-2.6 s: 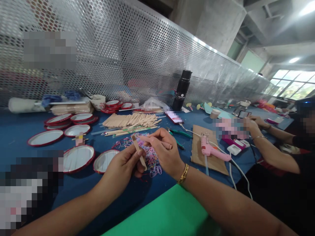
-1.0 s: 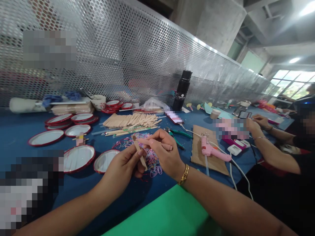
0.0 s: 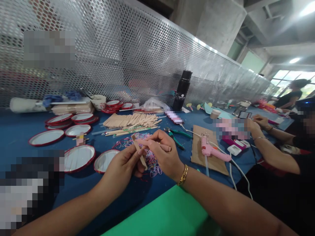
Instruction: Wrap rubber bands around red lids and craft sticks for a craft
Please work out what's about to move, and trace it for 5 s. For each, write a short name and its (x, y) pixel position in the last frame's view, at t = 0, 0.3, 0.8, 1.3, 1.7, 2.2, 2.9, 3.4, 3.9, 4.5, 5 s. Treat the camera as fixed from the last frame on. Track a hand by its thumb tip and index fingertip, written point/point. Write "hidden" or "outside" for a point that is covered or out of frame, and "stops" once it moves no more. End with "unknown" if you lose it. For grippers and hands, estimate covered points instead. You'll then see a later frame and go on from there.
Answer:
pink pen-shaped craft tool: (154, 145) (156, 143) (155, 143) (155, 143) (156, 143) (155, 144) (153, 144) (154, 144) (157, 141) (153, 142) (159, 137)
right hand: (149, 141)/(148, 145) (151, 139)/(149, 143) (148, 138)/(149, 143) (148, 138)/(149, 141) (149, 138)/(147, 140) (147, 140)/(146, 140) (145, 140)/(148, 144) (146, 140)/(148, 144) (150, 136)/(148, 138) (146, 142)/(143, 134) (152, 136)/(149, 132)

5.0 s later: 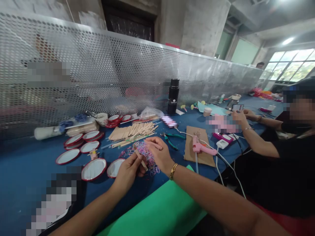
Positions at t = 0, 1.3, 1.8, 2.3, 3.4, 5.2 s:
pink pen-shaped craft tool: (155, 145) (155, 149) (153, 150) (153, 150) (150, 151) (151, 151)
right hand: (148, 145)/(146, 142) (148, 147)/(149, 149) (147, 149)/(148, 151) (148, 149)/(148, 150) (144, 150)/(145, 153) (145, 149)/(145, 152)

